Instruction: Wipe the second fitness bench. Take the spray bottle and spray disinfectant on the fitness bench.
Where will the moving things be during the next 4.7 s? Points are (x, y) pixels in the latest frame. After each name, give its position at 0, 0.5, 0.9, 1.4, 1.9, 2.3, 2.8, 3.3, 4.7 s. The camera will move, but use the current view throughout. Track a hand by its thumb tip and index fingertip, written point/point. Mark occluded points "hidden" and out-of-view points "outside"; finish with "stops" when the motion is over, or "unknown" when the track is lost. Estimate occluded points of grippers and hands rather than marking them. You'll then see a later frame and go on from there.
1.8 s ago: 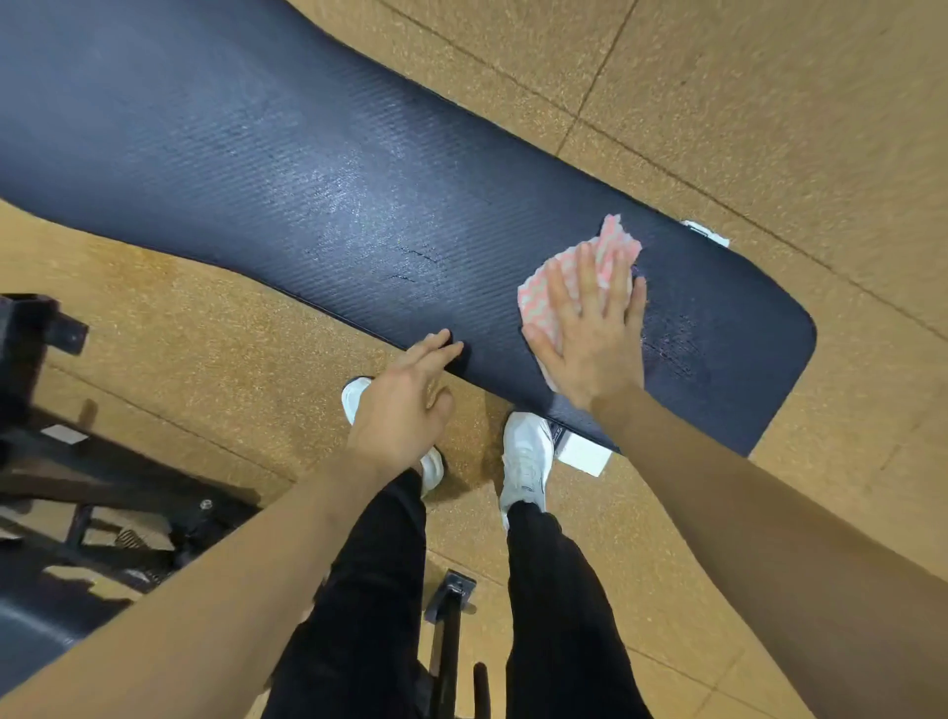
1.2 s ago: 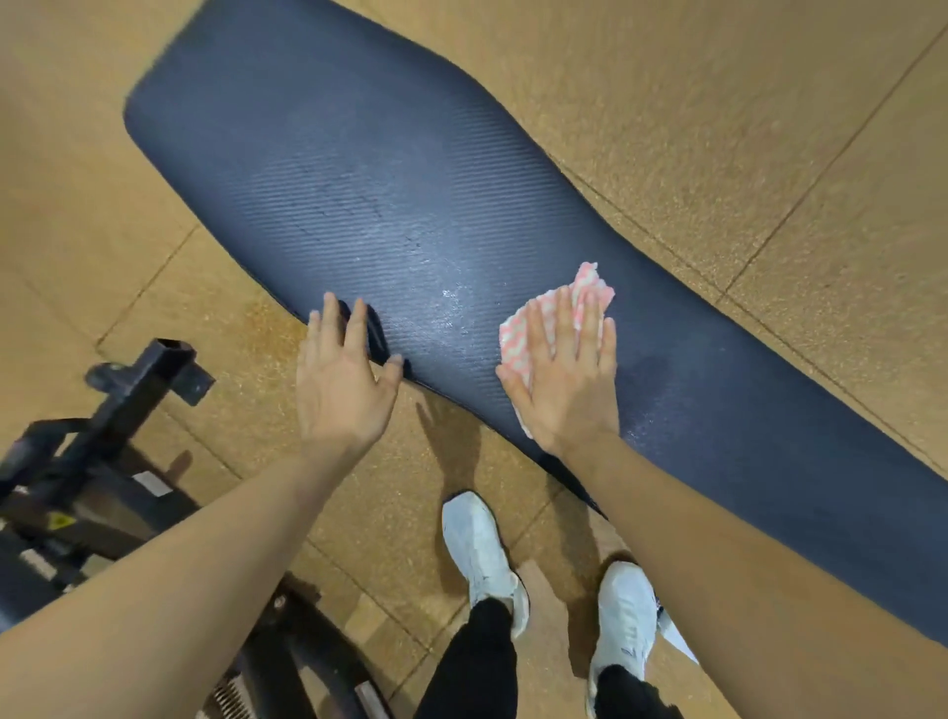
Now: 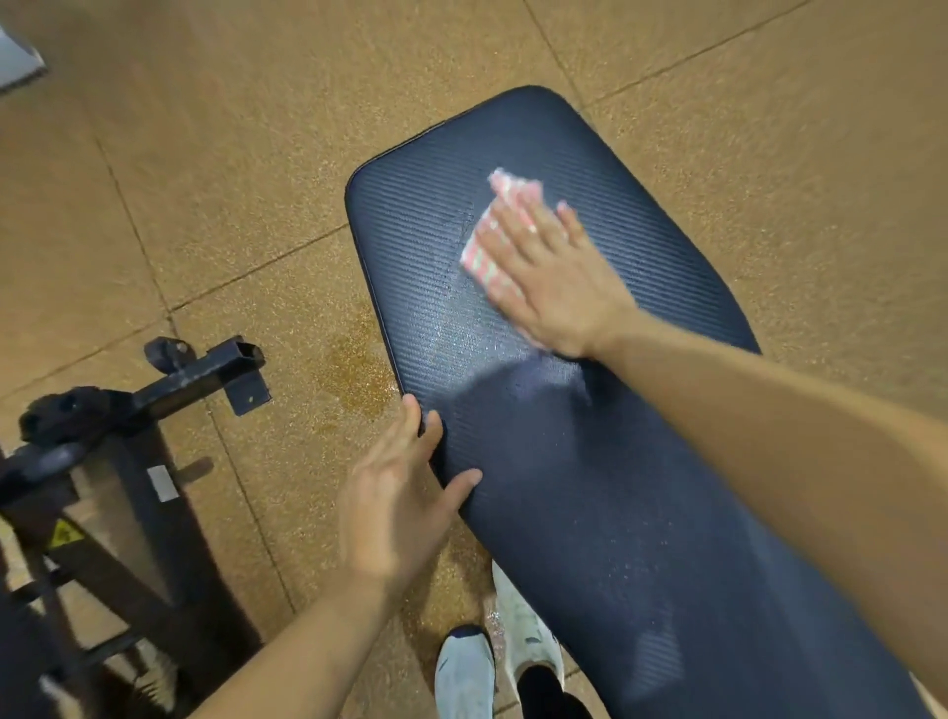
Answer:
pink and white cloth: (499, 230) (401, 255) (470, 319) (515, 479) (637, 690) outside outside outside outside
left hand: (477, 473)/(434, 415) (479, 465)/(442, 405) (474, 465)/(442, 400) (427, 645)/(428, 595) outside outside outside outside unknown
right hand: (494, 277)/(490, 214) (406, 319)/(380, 268) (460, 379)/(456, 317) (499, 559)/(488, 489) outside/(603, 706) outside outside outside unknown

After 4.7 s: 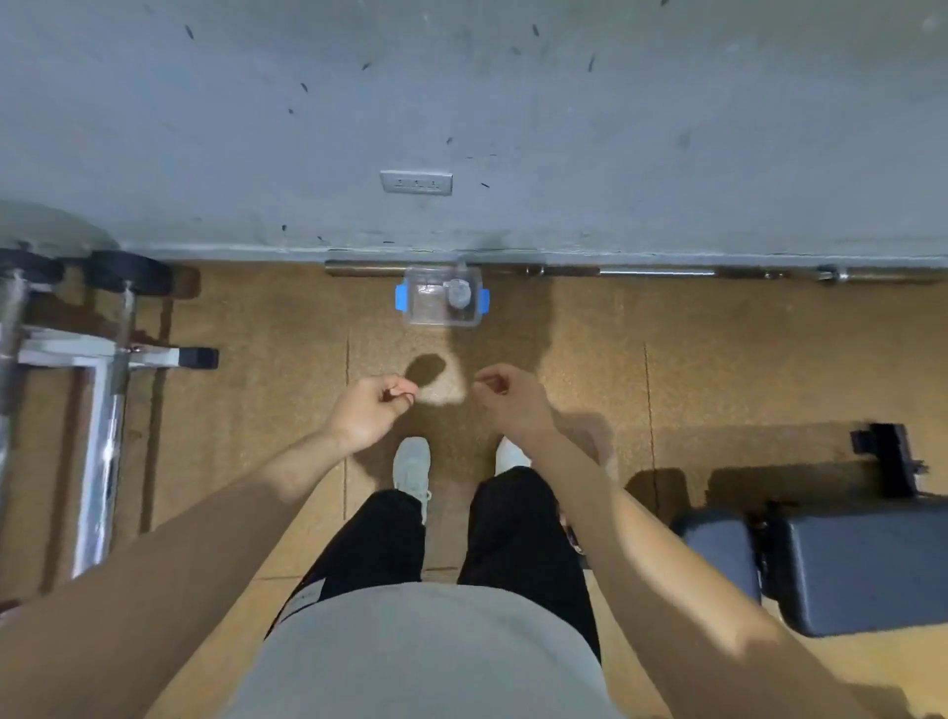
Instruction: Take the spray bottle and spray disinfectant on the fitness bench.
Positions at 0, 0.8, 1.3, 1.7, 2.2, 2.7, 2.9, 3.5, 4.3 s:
white and teal spray bottle: (459, 292) (452, 293) (444, 282) (453, 314) (535, 420) outside outside outside outside
left hand: (407, 402)/(421, 397) (433, 363)/(435, 354) (438, 313)/(417, 297) (441, 357)/(428, 327) (520, 481)/(508, 435) outside/(698, 706) outside outside outside
right hand: (476, 388)/(475, 381) (453, 285)/(462, 280) (472, 266)/(472, 277) (487, 291)/(483, 294) (561, 376)/(569, 373) (808, 666)/(807, 670) outside outside outside

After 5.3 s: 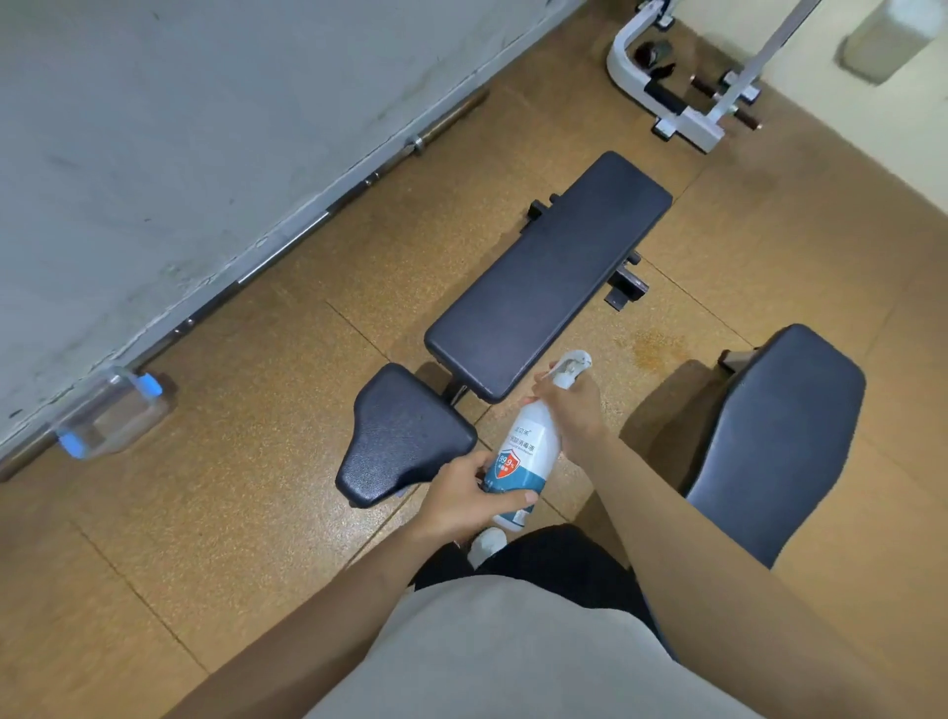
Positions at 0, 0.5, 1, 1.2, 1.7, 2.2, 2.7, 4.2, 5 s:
white and teal spray bottle: (530, 445) (590, 379) (689, 332) (690, 328) (724, 296) (749, 268) (811, 198) (859, 109) (790, 167)
left hand: (534, 499)/(511, 467) (611, 413)/(576, 394) (720, 343)/(667, 338) (730, 349)/(676, 334) (757, 314)/(709, 300) (783, 284)/(733, 281) (849, 203)/(792, 211) (888, 109)/(850, 117) (819, 161)/(789, 174)
right hand: (533, 389)/(548, 377) (588, 324)/(591, 308) (652, 276)/(662, 271) (655, 274)/(654, 259) (696, 231)/(710, 227) (734, 205)/(741, 199) (793, 144)/(806, 140) (834, 78)/(831, 74) (748, 140)/(743, 130)

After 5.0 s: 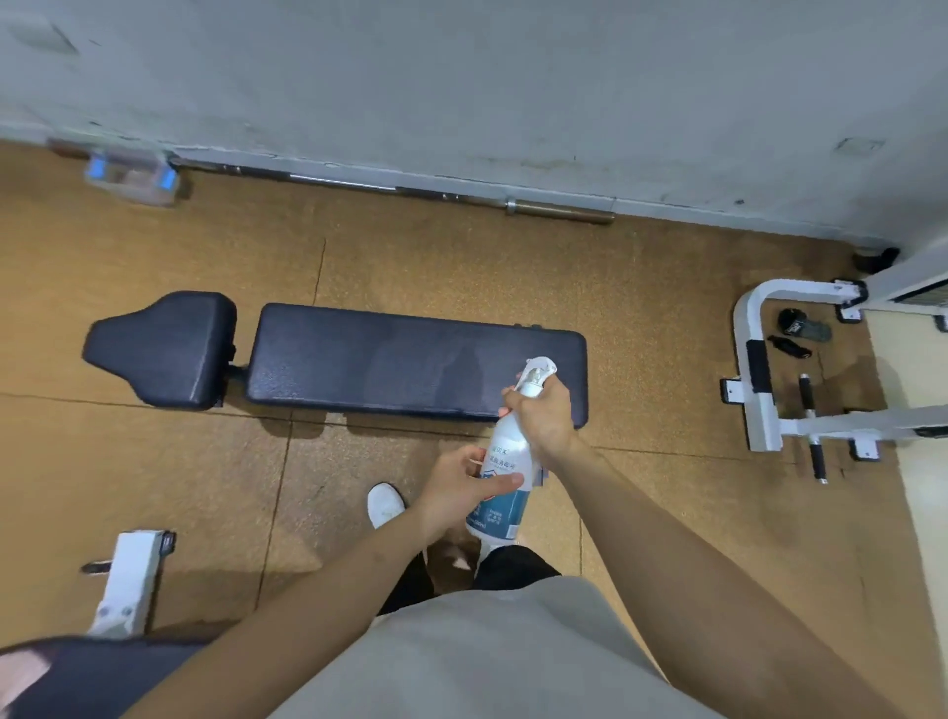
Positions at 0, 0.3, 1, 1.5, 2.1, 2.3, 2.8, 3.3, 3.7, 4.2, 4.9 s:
white and teal spray bottle: (508, 460) (415, 440) (210, 411) (227, 406) (387, 484) (408, 544) (543, 696) outside outside outside outside
left hand: (521, 480)/(503, 465) (429, 459)/(408, 448) (231, 425)/(217, 424) (240, 409)/(231, 410) (406, 480)/(394, 491) (434, 537)/(420, 552) (568, 686)/(555, 695) outside outside outside outside
right hand: (508, 397)/(518, 385) (400, 377)/(405, 365) (149, 358)/(156, 346) (157, 354)/(160, 341) (316, 463)/(317, 453) (332, 561)/(326, 553) outside outside outside outside outside

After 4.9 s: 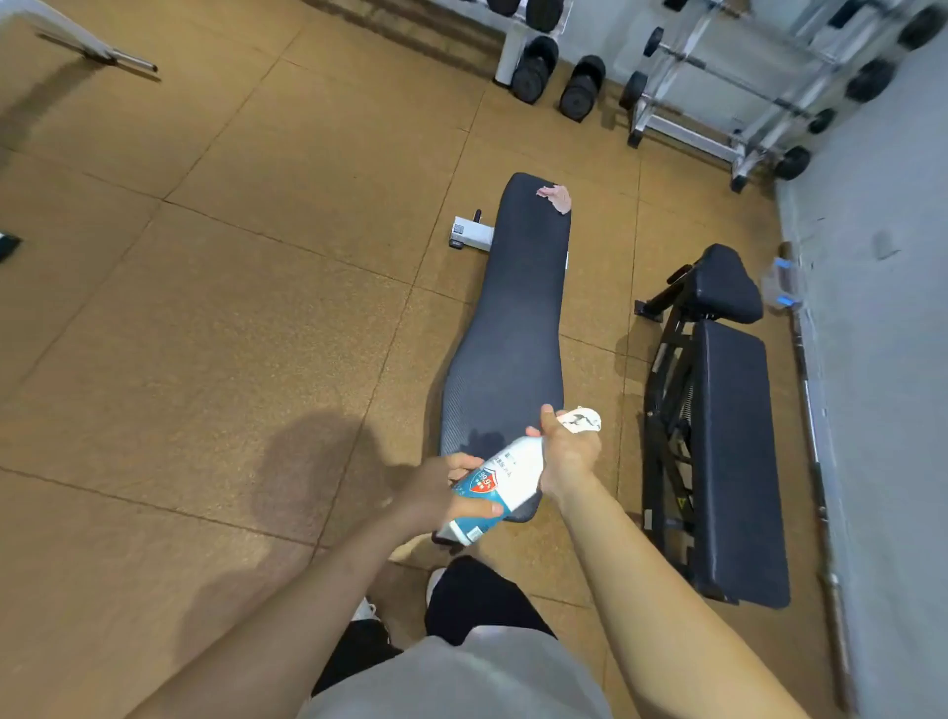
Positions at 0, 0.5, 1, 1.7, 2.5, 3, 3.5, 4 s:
pink and white cloth: (555, 197) (555, 197) (555, 197) (555, 197) (555, 197) (559, 205) (508, 179) (495, 116)
white and teal spray bottle: (507, 479) (504, 387) (513, 266) (505, 146) (525, 157) (501, 167) (503, 149) (490, 128)
left hand: (501, 514)/(486, 470) (490, 402)/(483, 379) (501, 270)/(502, 254) (487, 146)/(499, 145) (536, 142)/(535, 146) (555, 195)/(574, 204) (517, 171)/(516, 170) (502, 105)/(506, 106)
right hand: (539, 412)/(549, 417) (541, 345)/(554, 348) (555, 241)/(559, 248) (539, 137)/(551, 139) (553, 157)/(554, 159) (522, 180)/(522, 180) (523, 155)/(533, 166) (522, 133)/(525, 136)

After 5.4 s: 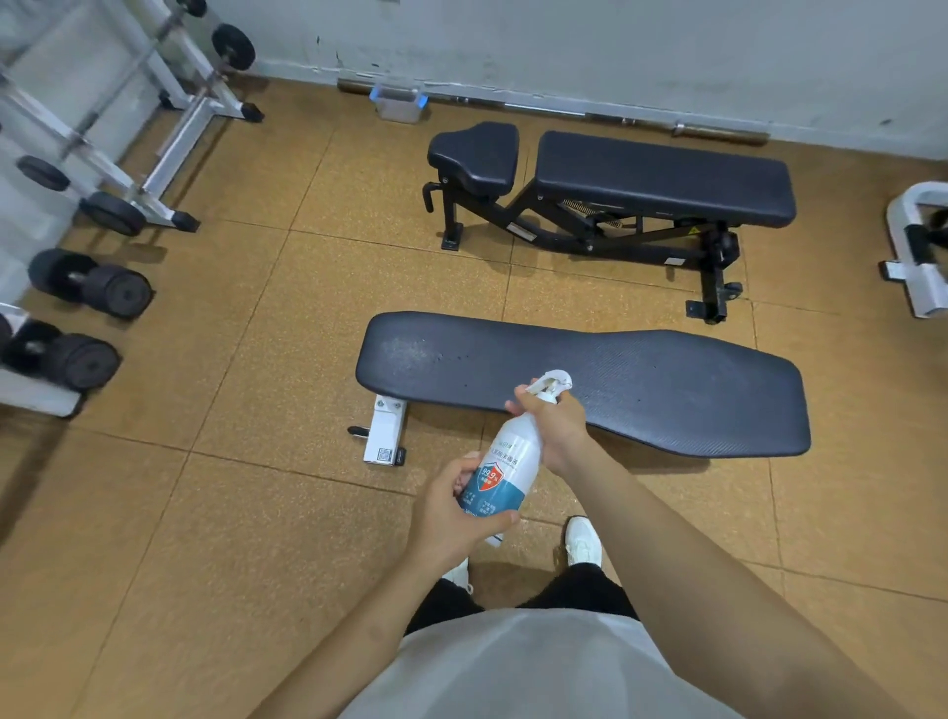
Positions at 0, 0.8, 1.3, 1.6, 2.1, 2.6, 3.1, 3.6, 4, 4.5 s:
pink and white cloth: hidden hidden hidden (834, 428) (698, 419) (440, 452) hidden hidden hidden hidden
white and teal spray bottle: (510, 460) (774, 436) (891, 451) (881, 436) (745, 414) (490, 427) (354, 412) (334, 350) (349, 319) (238, 236)
left hand: (516, 518)/(480, 458) (782, 481)/(747, 424) (890, 491)/(861, 436) (900, 481)/(850, 434) (755, 460)/(717, 413) (496, 472)/(462, 430) (359, 465)/(338, 420) (318, 390)/(320, 351) (316, 350)/(338, 316) (192, 254)/(238, 231)
right hand: (514, 392)/(528, 387) (793, 386)/(807, 391) (925, 403)/(943, 416) (891, 389)/(905, 385) (761, 363)/(779, 355) (490, 360)/(504, 353) (364, 344)/(383, 345) (367, 301)/(378, 305) (396, 282)/(406, 288) (290, 205)/(300, 216)

